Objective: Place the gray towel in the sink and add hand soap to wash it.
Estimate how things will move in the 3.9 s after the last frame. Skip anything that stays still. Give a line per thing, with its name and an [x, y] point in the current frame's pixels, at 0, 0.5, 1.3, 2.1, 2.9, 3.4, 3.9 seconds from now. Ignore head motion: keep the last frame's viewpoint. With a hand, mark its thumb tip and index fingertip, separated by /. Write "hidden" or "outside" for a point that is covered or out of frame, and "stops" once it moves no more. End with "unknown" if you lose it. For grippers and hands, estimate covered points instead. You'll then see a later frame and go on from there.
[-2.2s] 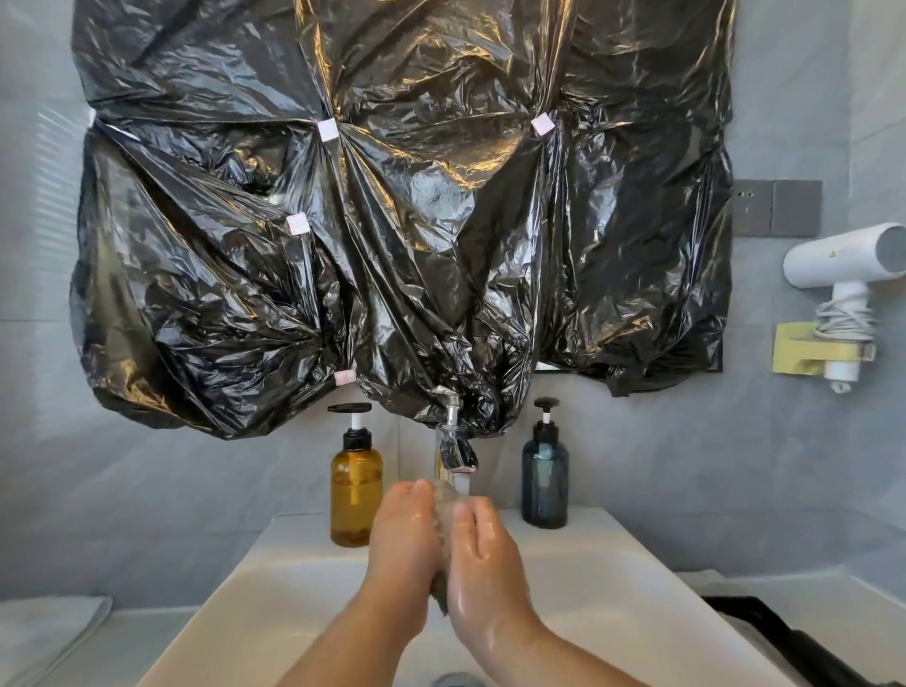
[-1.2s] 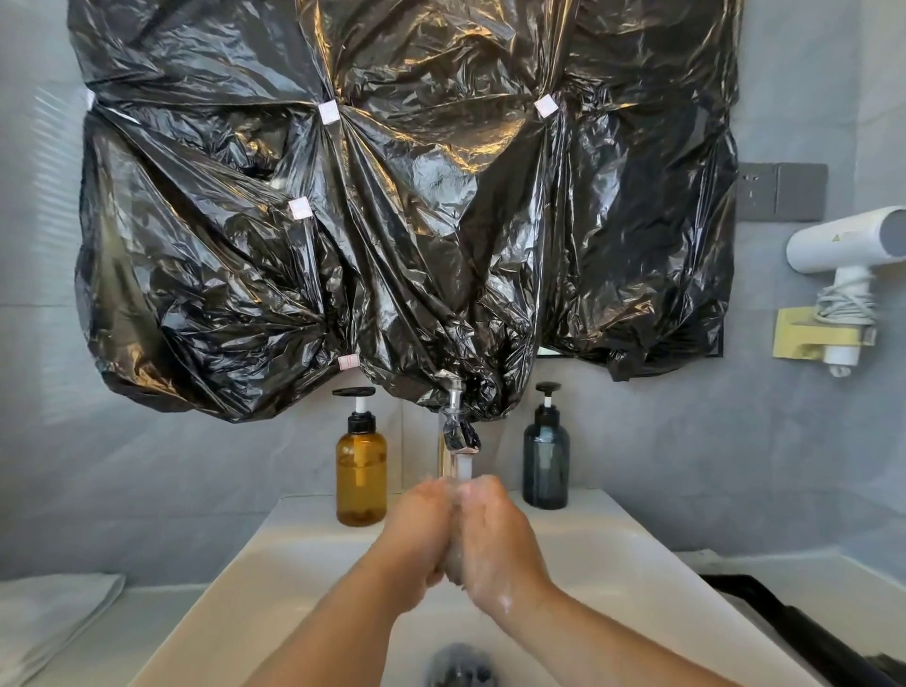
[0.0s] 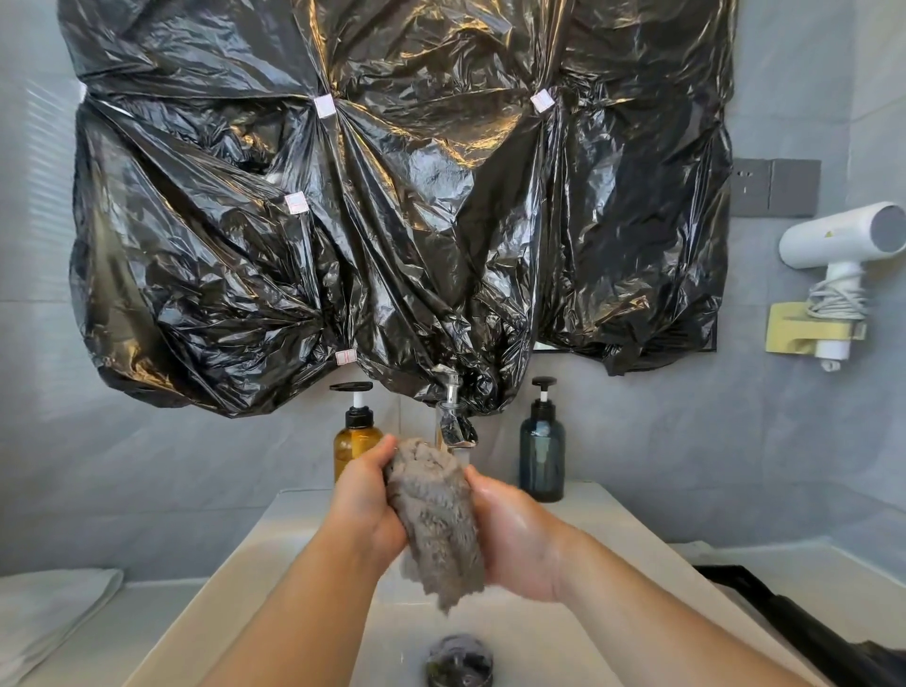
small gray towel: [435, 520] [458, 506] [490, 511] [482, 535] [453, 531] [466, 493] [476, 540]
left hand: [405, 439]/[430, 454] [436, 457]/[437, 481] [471, 487]/[476, 504] [489, 503]/[495, 531] [470, 489]/[461, 488] [449, 470]/[449, 457] [479, 508]/[476, 508]
right hand: [454, 465]/[408, 508] [473, 523]/[444, 488] [526, 454]/[510, 469] [505, 468]/[480, 487] [475, 469]/[448, 502] [493, 487]/[466, 487] [484, 504]/[470, 520]

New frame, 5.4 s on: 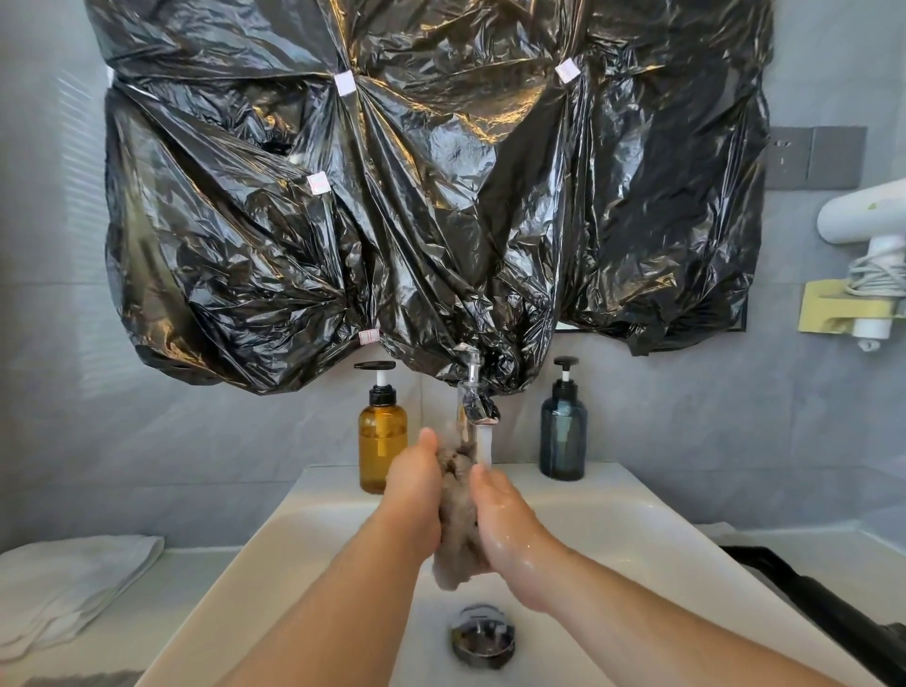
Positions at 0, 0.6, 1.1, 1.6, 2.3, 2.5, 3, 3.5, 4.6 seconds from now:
small gray towel: [456, 521] [512, 493] [479, 479] [476, 513] [469, 515] [486, 532] [477, 488] [501, 492] [484, 496]
left hand: [438, 430]/[464, 454] [448, 473]/[457, 465] [450, 472]/[465, 460] [468, 480]/[479, 486] [443, 439]/[463, 464] [481, 474]/[491, 478] [445, 426]/[479, 456] [483, 480]/[489, 480] [450, 459]/[472, 450]
right hand: [477, 463]/[446, 478] [524, 422]/[511, 416] [509, 485]/[486, 489] [497, 465]/[481, 487] [481, 459]/[460, 492] [506, 449]/[483, 469] [492, 438]/[480, 466] [520, 431]/[513, 455] [485, 457]/[472, 495]

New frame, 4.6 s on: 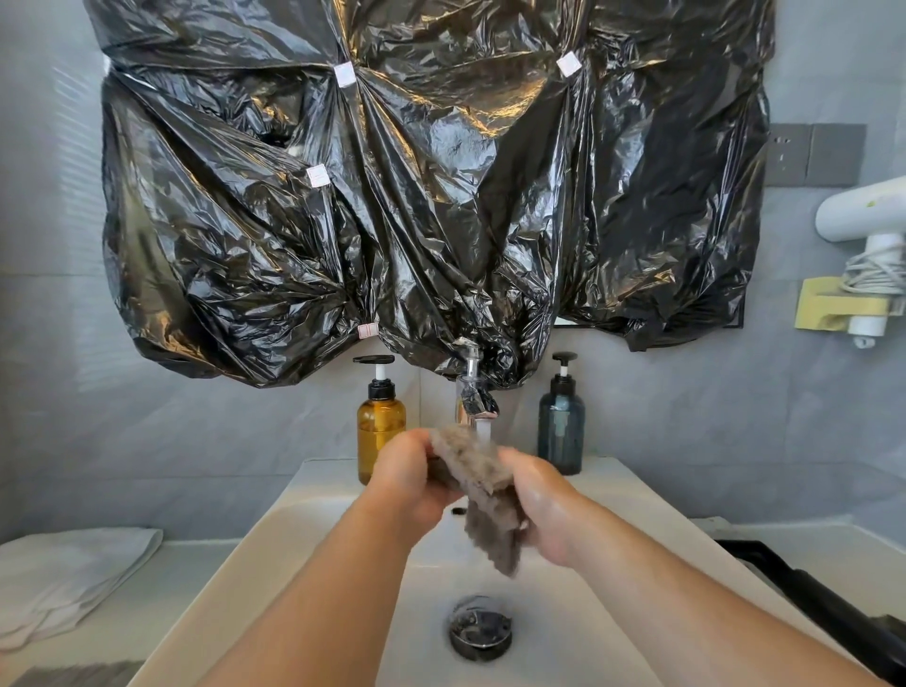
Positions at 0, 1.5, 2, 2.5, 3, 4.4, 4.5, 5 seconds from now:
small gray towel: [483, 489] [486, 501] [465, 473] [494, 496] [459, 483] [482, 489] [480, 488] [488, 470]
left hand: [449, 451]/[471, 443] [481, 477]/[495, 493] [440, 422]/[458, 438] [487, 462]/[498, 484] [437, 421]/[461, 444] [484, 423]/[462, 467] [504, 455]/[469, 476] [453, 459]/[470, 434]
right hand: [484, 450]/[471, 488] [496, 448]/[490, 475] [492, 440]/[472, 449] [517, 435]/[507, 454] [477, 442]/[467, 458] [507, 418]/[507, 442] [510, 413]/[508, 433] [503, 441]/[469, 478]

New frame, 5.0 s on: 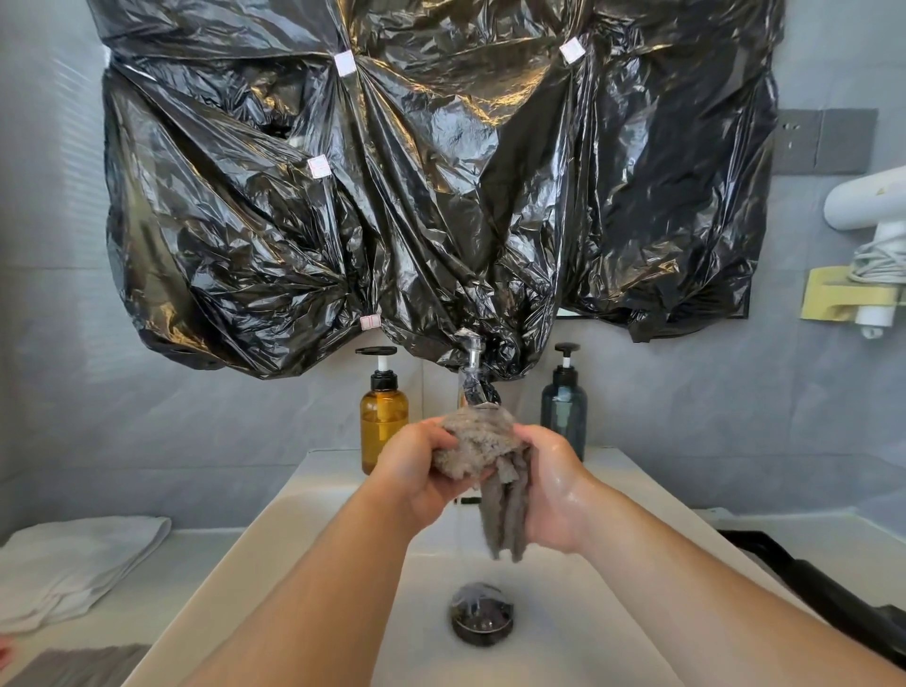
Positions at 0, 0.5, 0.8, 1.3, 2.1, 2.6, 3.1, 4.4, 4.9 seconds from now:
small gray towel: [490, 460] [487, 493] [511, 472] [475, 489] [479, 481] [499, 461] [490, 498] [466, 482] [494, 463]
left hand: [454, 449]/[471, 425] [486, 464]/[495, 474] [494, 464]/[504, 480] [464, 442]/[488, 464] [468, 438]/[479, 445] [472, 424]/[492, 450] [493, 459]/[504, 479] [442, 412]/[472, 441] [479, 426]/[498, 457]
right hand: [504, 432]/[470, 468] [492, 457]/[466, 472] [527, 440]/[525, 423] [497, 431]/[484, 453] [487, 430]/[474, 449] [518, 465]/[502, 437] [499, 445]/[493, 470] [488, 435]/[474, 452] [531, 435]/[518, 417]

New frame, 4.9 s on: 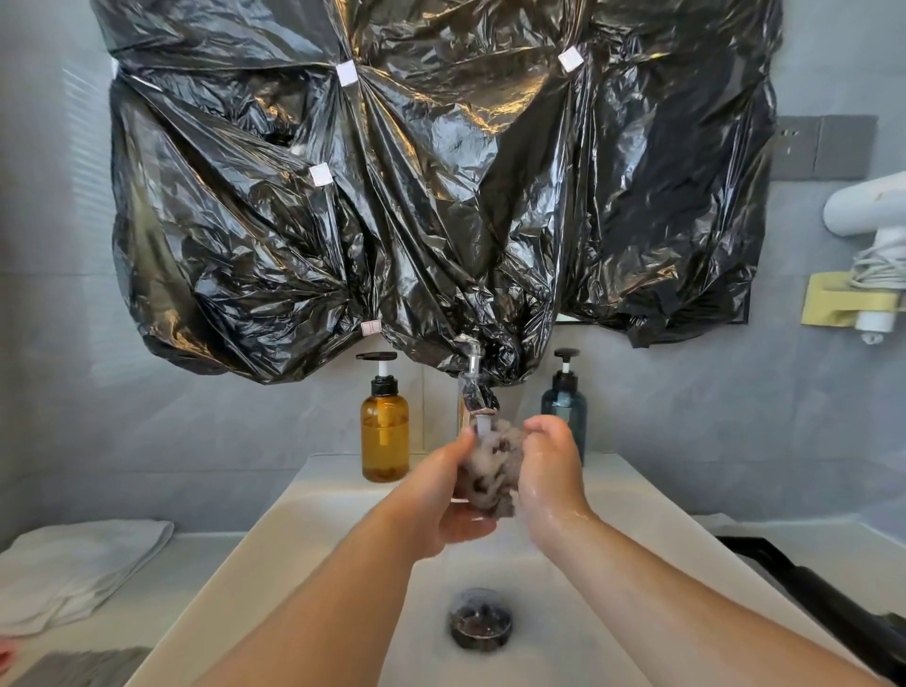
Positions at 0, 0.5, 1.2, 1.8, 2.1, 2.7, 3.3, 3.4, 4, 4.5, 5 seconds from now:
small gray towel: [493, 467] [476, 489] [472, 488] [492, 491] [483, 475] [484, 503] [477, 492] [474, 502] [479, 499] [482, 486] [499, 499]
left hand: [478, 431]/[497, 462] [466, 437]/[487, 466] [447, 421]/[473, 445] [492, 489]/[485, 488] [452, 456]/[464, 434] [480, 439]/[498, 454] [453, 448]/[466, 461] [447, 451]/[455, 466] [464, 473]/[476, 480] [464, 455]/[473, 465] [479, 481]/[479, 480]
right hand: [529, 440]/[517, 422] [498, 436]/[474, 468] [482, 442]/[471, 461] [520, 396]/[526, 433] [487, 430]/[457, 481] [494, 434]/[473, 458] [509, 445]/[475, 464] [493, 467]/[484, 479] [480, 463]/[475, 469] [490, 457]/[489, 475] [517, 465]/[515, 468]

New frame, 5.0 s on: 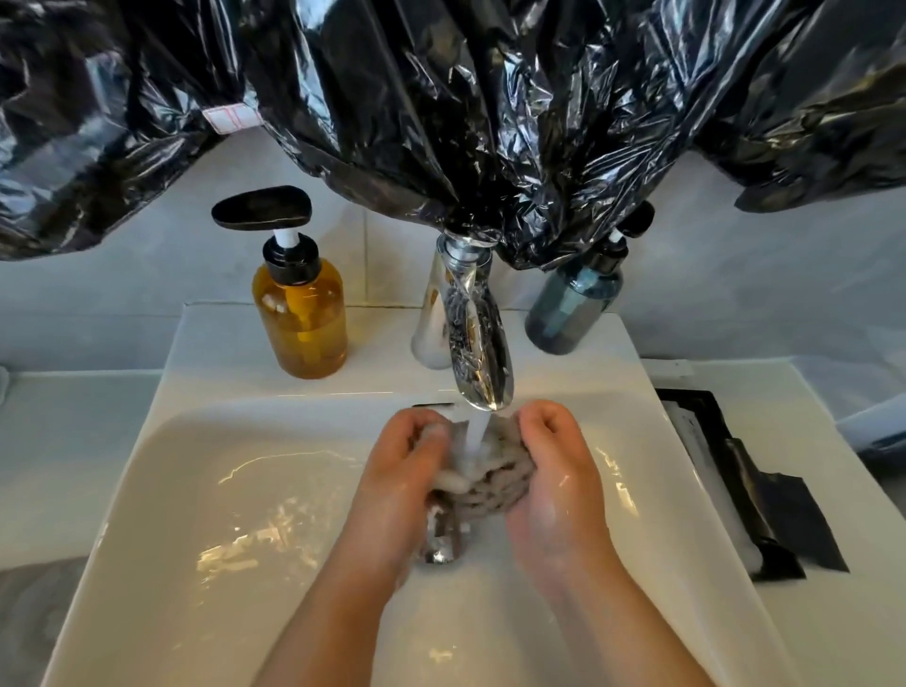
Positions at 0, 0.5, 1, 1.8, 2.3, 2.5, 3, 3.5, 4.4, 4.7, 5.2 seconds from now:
small gray towel: [481, 467] [470, 484] [456, 496] [443, 518] [506, 662] hidden hidden hidden hidden hidden hidden
chrome faucet handle: [469, 235] [469, 235] [469, 235] [463, 235] [463, 257] [463, 257] [463, 257] [463, 257] [463, 257] hidden hidden
left hand: [455, 428]/[456, 436] [457, 423]/[475, 450] [423, 408]/[439, 442] [430, 510]/[420, 470] outside/[495, 471] [704, 682]/[605, 676] unknown
right hand: [510, 407]/[508, 420] [469, 430]/[469, 449] [481, 452]/[459, 469] [441, 290]/[449, 258] [661, 513]/[721, 462] unknown

